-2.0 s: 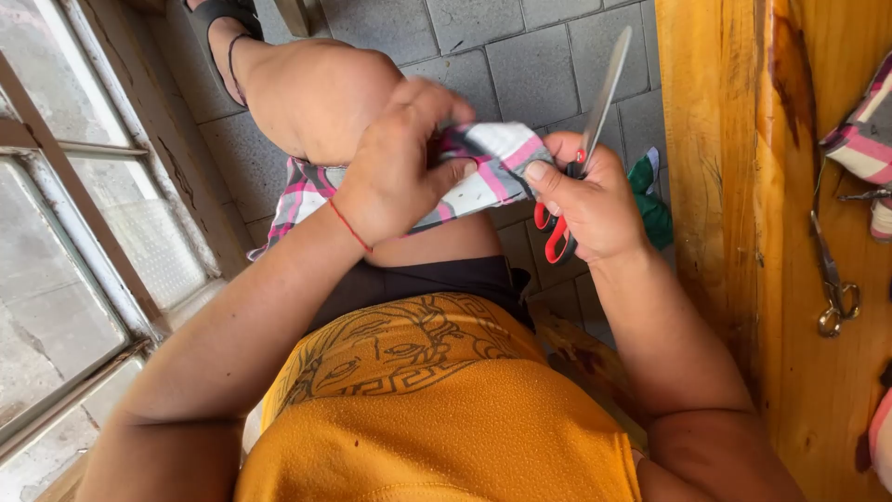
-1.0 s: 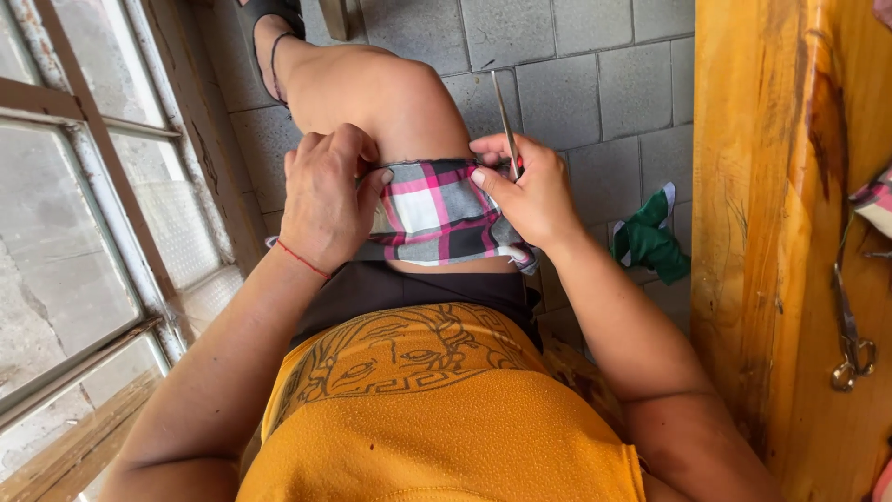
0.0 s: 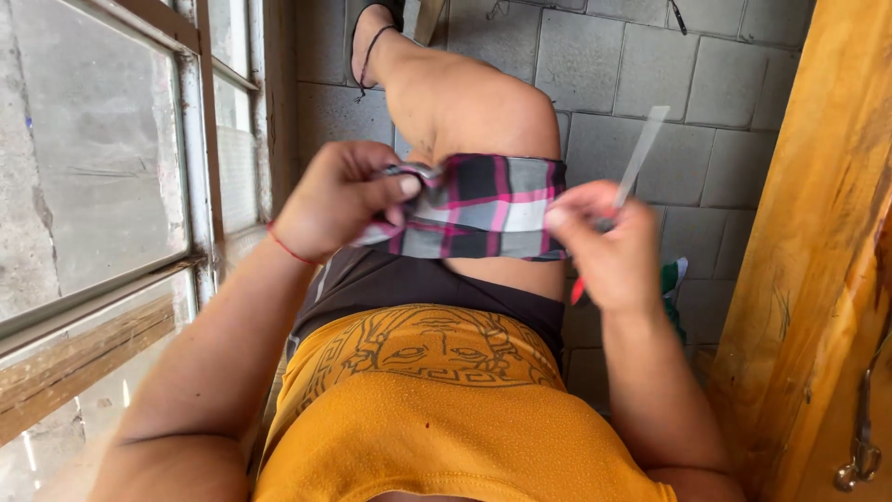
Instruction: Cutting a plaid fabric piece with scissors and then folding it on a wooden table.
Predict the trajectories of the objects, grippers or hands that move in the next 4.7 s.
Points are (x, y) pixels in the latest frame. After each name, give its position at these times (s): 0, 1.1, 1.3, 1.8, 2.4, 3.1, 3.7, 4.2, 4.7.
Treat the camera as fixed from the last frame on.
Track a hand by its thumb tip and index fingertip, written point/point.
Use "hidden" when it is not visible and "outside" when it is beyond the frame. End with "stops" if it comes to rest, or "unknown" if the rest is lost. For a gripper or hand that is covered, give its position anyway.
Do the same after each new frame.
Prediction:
pink and gray plaid fabric piece: (467, 206) (458, 212) (457, 182) (496, 237) (517, 221) (513, 246) (523, 246) (518, 249) (507, 263)
scissors with red and black handles: (616, 204) (574, 209) (660, 233) (659, 276) (658, 240) (588, 195) (612, 213) (601, 214) (600, 215)
left hand: (418, 188)/(414, 191) (425, 172)/(416, 181) (281, 114)/(283, 131) (407, 184)/(415, 153) (456, 157)/(449, 165) (543, 182)/(543, 163) (553, 185)/(555, 188) (547, 194)/(545, 198) (532, 219)/(530, 217)
right hand: (552, 207)/(557, 197) (518, 212)/(520, 193) (619, 224)/(628, 207) (631, 250)/(629, 228) (607, 222)/(612, 218) (554, 192)/(572, 164) (572, 197)/(568, 195) (564, 199)/(557, 197) (551, 206)/(543, 205)

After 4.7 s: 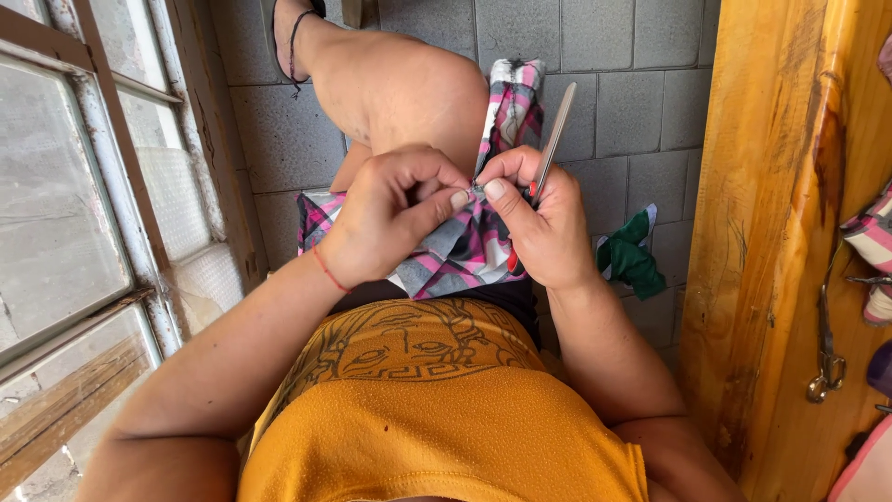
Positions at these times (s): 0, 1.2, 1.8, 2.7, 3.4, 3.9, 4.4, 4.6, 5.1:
scissors with red and black handles: (539, 179) (556, 173) (583, 212) (599, 202) (601, 192) (601, 194) stops
left hand: (470, 195)/(468, 193) (469, 217)/(462, 221) stops
right hand: (488, 177)/(481, 178) (528, 173)/(531, 128) (517, 211)/(494, 184) (505, 203)/(518, 215) (512, 192)/(519, 213) (516, 195)/(519, 215) (503, 204)/(522, 217) stops

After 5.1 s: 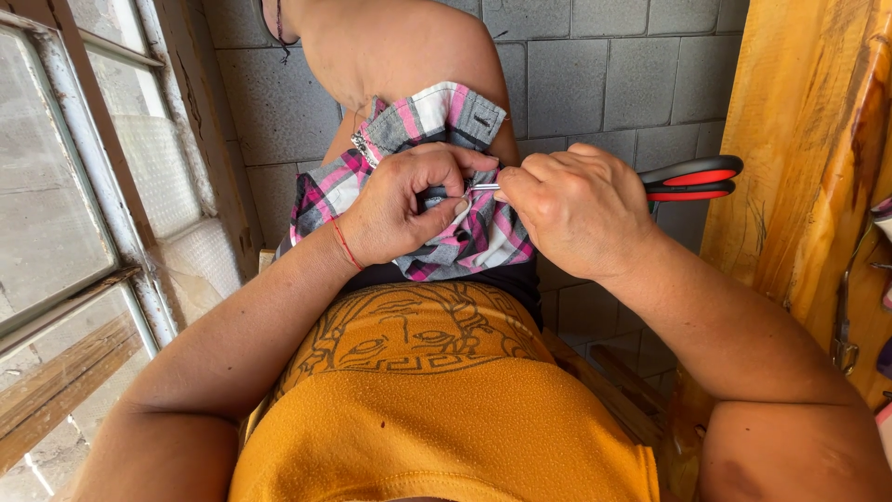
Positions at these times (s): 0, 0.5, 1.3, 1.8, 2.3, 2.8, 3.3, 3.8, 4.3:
scissors with red and black handles: (613, 181) (623, 184) (611, 187) (611, 189) (609, 192) (606, 192) (610, 196) (598, 198) (600, 202)
left hand: (471, 199)/(462, 204) (469, 204)/(458, 206) (467, 205)/(461, 207) (467, 210)/(460, 210) (464, 218)/(460, 216) (464, 217)/(460, 216) (459, 227)/(457, 225) stops
right hand: (511, 177)/(525, 197) (518, 184)/(536, 196) (507, 182)/(521, 194) (514, 183)/(524, 197) (503, 188)/(533, 203) (505, 186)/(525, 202) (515, 194)/(534, 201) (502, 196)/(524, 203) (507, 195)/(520, 205)

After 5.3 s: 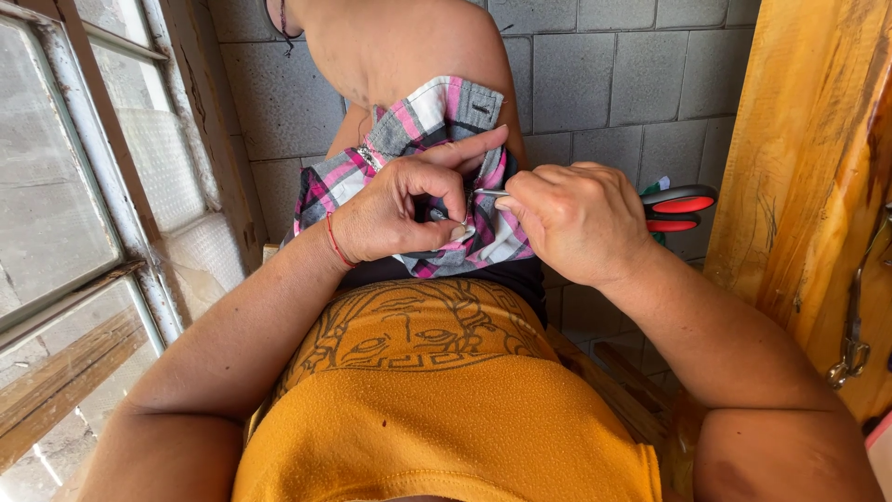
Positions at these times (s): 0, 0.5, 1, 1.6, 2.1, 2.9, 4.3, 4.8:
pink and gray plaid fabric piece: (471, 226) (444, 216) (439, 205) (411, 146) (402, 156) (398, 151) (452, 204) (446, 194)
scissors with red and black handles: (599, 202) (553, 189) (555, 196) (556, 213) (544, 223) (551, 206) (564, 209) (546, 211)
left hand: (461, 234)/(460, 227) (469, 246)/(469, 235) (418, 151)/(413, 143) (500, 211)/(480, 192) (486, 209)/(465, 215) (475, 185)/(479, 191) (453, 194)/(444, 184) (452, 193)/(446, 199)
right hand: (508, 192)/(521, 202) (489, 188)/(478, 182) (511, 184)/(506, 180) (511, 191)/(510, 181) (504, 191)/(506, 185) (493, 188)/(494, 185) (481, 193)/(481, 165) (470, 200)/(465, 193)

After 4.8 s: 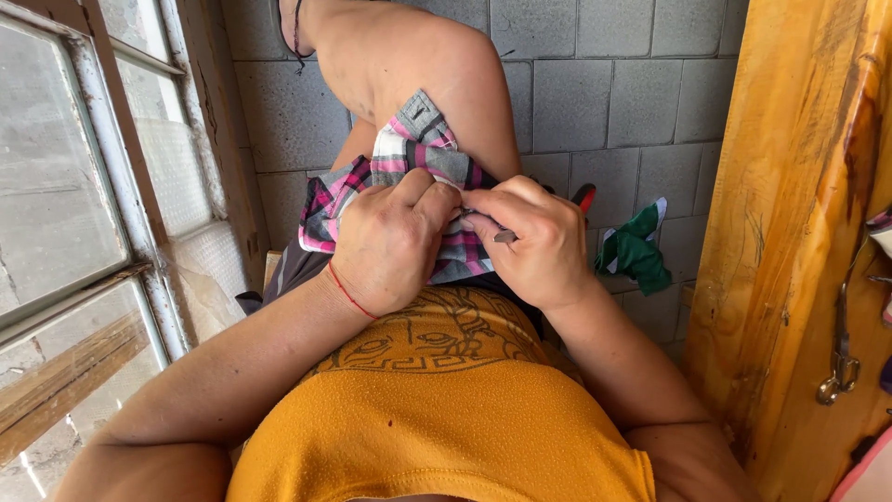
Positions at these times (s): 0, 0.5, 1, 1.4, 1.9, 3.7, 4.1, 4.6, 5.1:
pink and gray plaid fabric piece: (446, 202) (438, 192) (451, 204) (454, 198) (465, 222) (443, 99) (386, 195) (440, 138) (442, 180)
scissors with red and black handles: (541, 220) (540, 225) (522, 236) (531, 240) (587, 212) (775, 113) (798, 260) (670, 196) (632, 246)
left hand: (452, 202)/(447, 208) (453, 208)/(463, 199) (466, 216)/(458, 184) (461, 217)/(461, 221) (428, 185)/(413, 193) (173, 16)/outside outside (247, 16)/(240, 38) (261, 137)/(267, 136)
right hand: (469, 209)/(464, 202) (485, 198)/(476, 202) (471, 217)/(472, 209) (475, 213)/(472, 218) (522, 191)/(527, 191) (761, 121)/(758, 93) (758, 194)/(764, 190) (661, 184)/(653, 186) (632, 215)/(638, 201)

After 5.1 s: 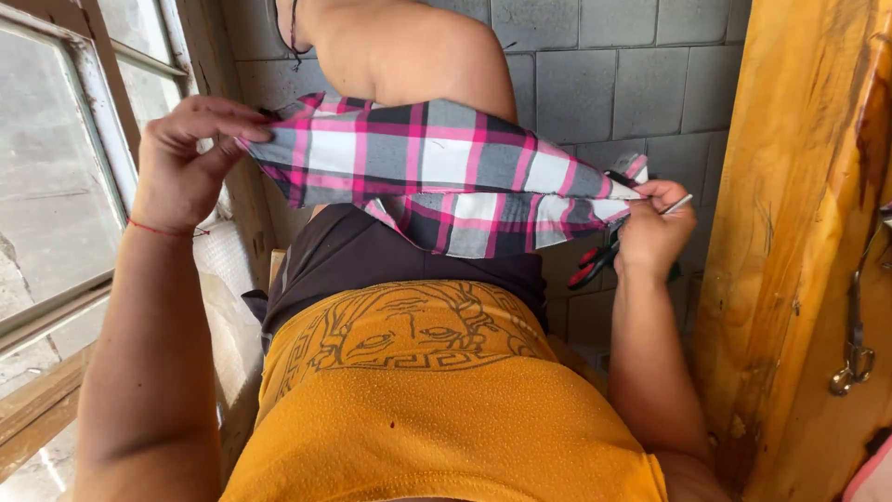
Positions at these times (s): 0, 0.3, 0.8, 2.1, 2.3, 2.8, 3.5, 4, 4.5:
pink and gray plaid fabric piece: (439, 174) (446, 179) (425, 185) (441, 180) (445, 181) (456, 188) (442, 181) stops
scissors with red and black handles: (634, 237) (650, 258) (589, 246) (572, 220) (566, 210) (631, 234) (613, 236) (613, 238) (604, 244)
left hand: (256, 135)/(262, 134) (244, 133)/(240, 120) (387, 251)/(372, 193) (385, 197)/(375, 201) (395, 204)/(380, 199) (395, 197)/(364, 161) (388, 183)/(363, 164) (332, 166)/(361, 173) (349, 191)/(353, 188)
right hand: (634, 205)/(640, 191) (671, 232)/(683, 224) (558, 232)/(562, 212) (552, 210)/(559, 189) (551, 201)/(544, 189) (619, 201)/(598, 223) (597, 208)/(579, 203) (605, 221)/(578, 220) (589, 219)/(572, 216)

